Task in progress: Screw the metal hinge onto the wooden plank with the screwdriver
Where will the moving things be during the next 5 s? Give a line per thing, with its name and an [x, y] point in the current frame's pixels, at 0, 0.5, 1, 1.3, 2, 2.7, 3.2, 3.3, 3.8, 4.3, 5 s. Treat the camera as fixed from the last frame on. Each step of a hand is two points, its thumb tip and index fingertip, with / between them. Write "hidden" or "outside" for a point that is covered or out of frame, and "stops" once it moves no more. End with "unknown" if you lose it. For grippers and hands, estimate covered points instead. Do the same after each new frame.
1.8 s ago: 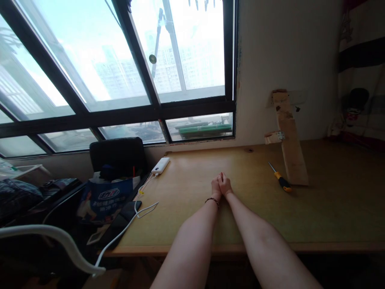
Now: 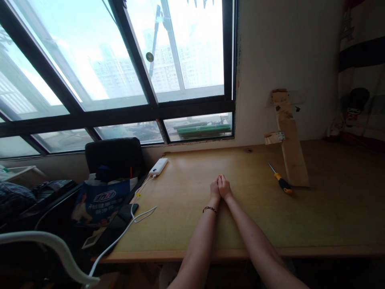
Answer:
right hand: [220, 178]/[218, 180] [220, 178]/[217, 180] [220, 178]/[217, 180] [220, 178]/[217, 180] [220, 178]/[217, 180] [220, 178]/[217, 179] [220, 178]/[218, 180] [220, 178]/[218, 180] [220, 178]/[217, 180] [220, 178]/[217, 179] [259, 174]/[256, 173]

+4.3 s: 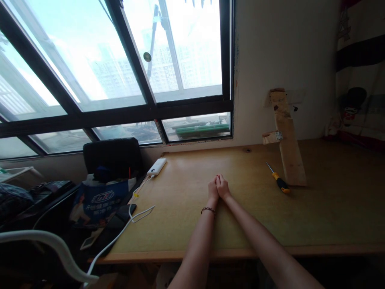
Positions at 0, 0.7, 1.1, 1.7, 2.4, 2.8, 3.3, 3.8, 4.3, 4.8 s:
long wooden plank: [288, 138] [288, 138] [288, 138] [287, 139] [279, 150] [238, 169] [218, 175] [222, 179] stops
small wooden block with metal hinge: [271, 138] [271, 138] [271, 138] [270, 139] [257, 145] [220, 160] [203, 167] [207, 173] stops
left hand: [219, 179]/[222, 179] [217, 177]/[220, 182] [227, 175]/[230, 180] unknown
right hand: [218, 177]/[215, 179] [257, 174]/[253, 173] [308, 172]/[308, 172] [303, 171]/[300, 174] [298, 190]/[293, 191] [258, 201]/[252, 202] [231, 191]/[228, 190] [232, 195]/[229, 195] [231, 196]/[229, 193] [232, 195]/[232, 192]

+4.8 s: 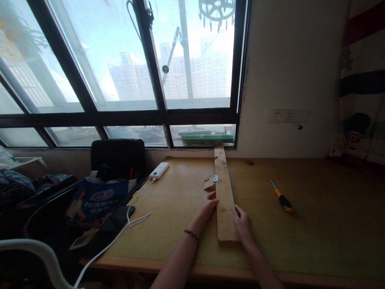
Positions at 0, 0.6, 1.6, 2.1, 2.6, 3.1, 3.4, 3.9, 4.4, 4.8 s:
yellow and black screwdriver: [282, 197] [282, 197] [282, 197] [279, 195] [282, 196] [251, 150] [235, 156] [227, 160] stops
left hand: [220, 201]/[219, 192] [219, 202]/[217, 193] [212, 190]/[209, 184] [214, 180]/[216, 179] stops
right hand: [234, 208]/[233, 205] [237, 205]/[233, 208] [251, 206]/[247, 204] [278, 196]/[279, 193] [279, 198]/[284, 197] [253, 147]/[257, 148] [237, 150]/[240, 150] [226, 155]/[229, 153] [223, 157]/[227, 155] [220, 161]/[227, 154]

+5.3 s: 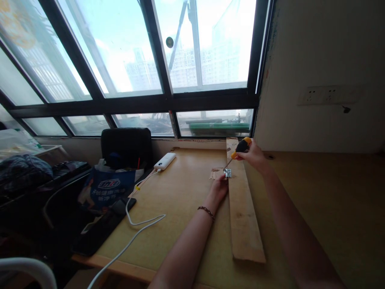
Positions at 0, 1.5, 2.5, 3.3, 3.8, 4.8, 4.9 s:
right hand: [235, 152]/[243, 143] [232, 148]/[242, 141] [236, 145]/[246, 141] [235, 147]/[244, 142] [233, 153]/[240, 145] [230, 151]/[237, 152] [230, 152]/[237, 153]

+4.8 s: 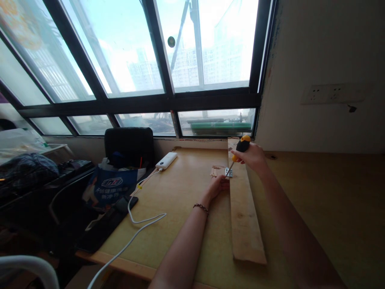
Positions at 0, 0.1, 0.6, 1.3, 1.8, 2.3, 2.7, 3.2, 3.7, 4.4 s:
yellow and black screwdriver: [239, 152] [239, 153] [238, 154] [242, 151] [250, 146] [259, 175] [258, 182] stops
left hand: [226, 177]/[230, 178] [226, 177]/[230, 178] [226, 178]/[230, 181] [226, 178]/[229, 180] [226, 178]/[229, 180] [227, 176]/[228, 175] [226, 176]/[227, 172] [226, 176]/[227, 172] [226, 176]/[227, 172] [217, 171]/[217, 168]
right hand: [231, 151]/[239, 152] [231, 151]/[239, 152] [232, 153]/[239, 151] [235, 153]/[240, 150] [248, 140]/[254, 142] [253, 169]/[259, 167] [252, 176]/[256, 174] [243, 165]/[248, 159] [226, 179]/[228, 164] [226, 180]/[228, 167]

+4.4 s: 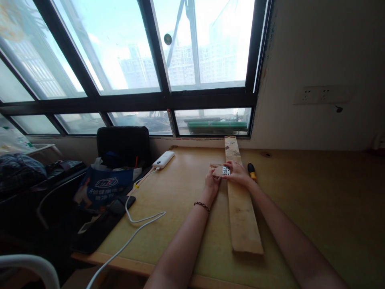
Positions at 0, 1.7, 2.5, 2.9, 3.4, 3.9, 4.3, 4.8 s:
left hand: [215, 169]/[215, 166] [200, 171]/[199, 172] [217, 167]/[219, 167] [223, 169]/[225, 167] stops

